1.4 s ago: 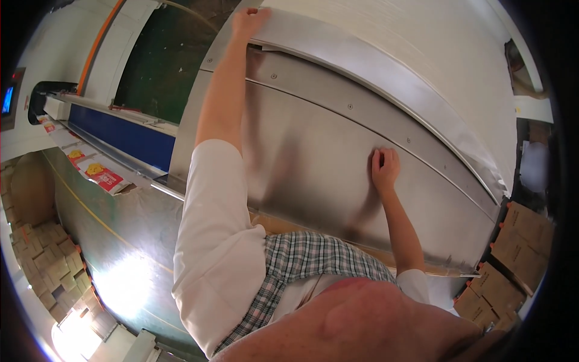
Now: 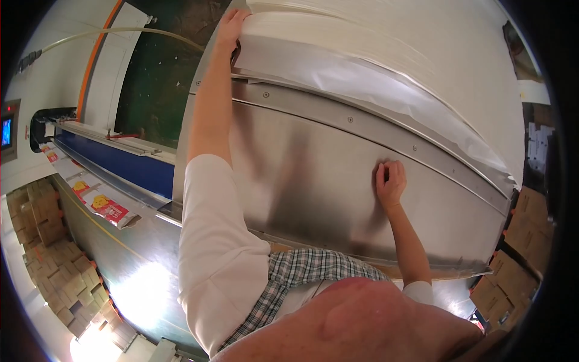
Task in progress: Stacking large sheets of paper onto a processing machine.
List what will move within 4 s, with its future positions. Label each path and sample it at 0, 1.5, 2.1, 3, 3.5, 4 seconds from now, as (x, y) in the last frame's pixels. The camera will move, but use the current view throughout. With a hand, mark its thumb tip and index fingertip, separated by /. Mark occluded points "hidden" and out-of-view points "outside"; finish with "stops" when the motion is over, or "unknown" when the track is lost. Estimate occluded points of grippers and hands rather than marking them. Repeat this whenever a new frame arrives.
long bundle of white paper sheets: (380, 59) (380, 59) (380, 59) (401, 70) (427, 77) (460, 117)
left hand: (237, 10)/(240, 12) (229, 8)/(233, 9) (234, 10)/(238, 12) (338, 68)/(345, 34) (313, 59)/(321, 21) (263, 59)/(272, 25)
right hand: (380, 164)/(384, 166) (397, 150)/(399, 150) (395, 149)/(397, 150) (373, 71)/(370, 64) (447, 89)/(448, 86) (498, 172)/(499, 145)

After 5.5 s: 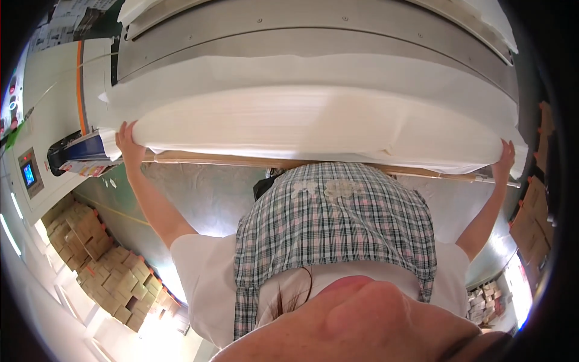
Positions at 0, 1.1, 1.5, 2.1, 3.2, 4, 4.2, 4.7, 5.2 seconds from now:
long bundle of white paper sheets: (321, 119) (327, 80) (276, 85) (228, 84) (226, 75) (186, 90) (219, 77) (238, 98) (287, 86)
left hand: (141, 135)/(134, 121) (245, 94)/(250, 83) (203, 98)/(198, 91) (119, 112)/(110, 111) (111, 118)/(109, 118) (120, 122)/(121, 120) (112, 126)/(113, 125) (146, 107)/(145, 103) (153, 101)/(151, 97)
right hand: (496, 153)/(504, 139) (464, 79)/(456, 59) (374, 75)/(371, 64) (331, 79)/(324, 74) (340, 77)/(338, 71) (339, 78)/(336, 73) (335, 78)/(332, 73) (341, 90)/(331, 74) (415, 87)/(413, 72)

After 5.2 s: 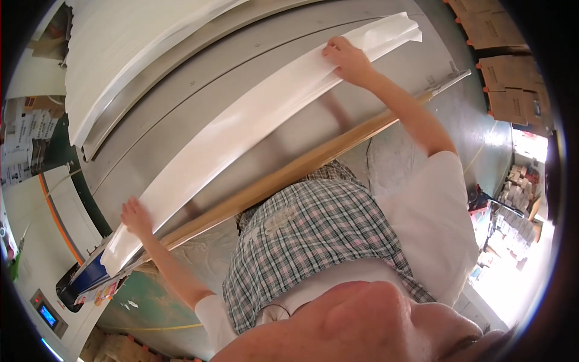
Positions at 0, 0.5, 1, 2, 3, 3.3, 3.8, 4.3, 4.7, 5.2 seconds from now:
long bundle of white paper sheets: (240, 127) (263, 106) (278, 98) (258, 106) (263, 102) (259, 105) (244, 166) (244, 172) (240, 173) (193, 199)
left hand: (133, 206)/(129, 204) (142, 198)/(135, 200) (141, 199)/(135, 204) unknown
right hand: (333, 62)/(324, 52) (381, 41)/(374, 33) (401, 27)/(403, 21) (401, 26)/(401, 18) (390, 26)/(386, 22) (382, 15)/(381, 10) (362, 91)/(340, 75) (316, 125)/(297, 112) (330, 117)/(310, 111) (339, 101)/(327, 90)

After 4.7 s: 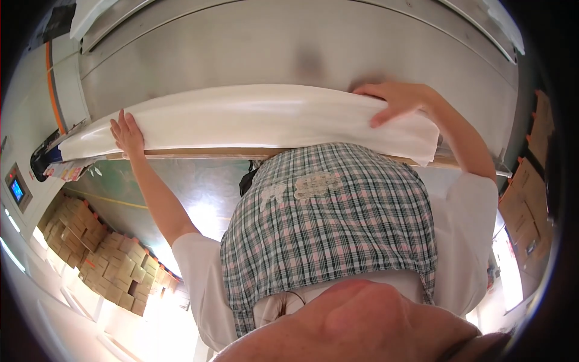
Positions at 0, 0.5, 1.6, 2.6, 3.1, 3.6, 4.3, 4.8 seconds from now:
long bundle of white paper sheets: (249, 117) (186, 120) (86, 159) (44, 171) stops
left hand: (128, 114)/(120, 110) (130, 126)/(113, 125) (135, 139)/(124, 133) (52, 259)/(42, 254) unknown
right hand: (377, 128)/(362, 99) (397, 113)/(393, 90) (146, 120)/(163, 104) (327, 7)/(327, 9) (308, 13)/(313, 13) (304, 16)/(308, 16) (302, 21)/(306, 22) (302, 16)/(308, 18)

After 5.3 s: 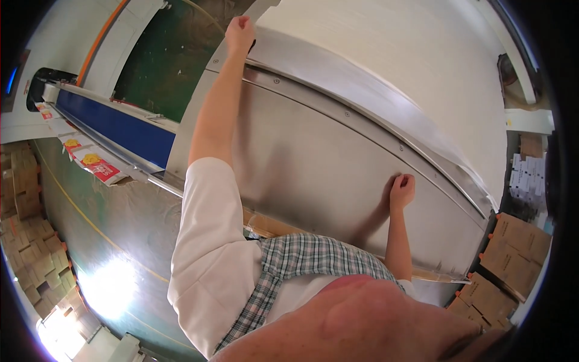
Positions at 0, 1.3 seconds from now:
left hand: (253, 20)/(245, 18) (314, 26)/(296, 25)

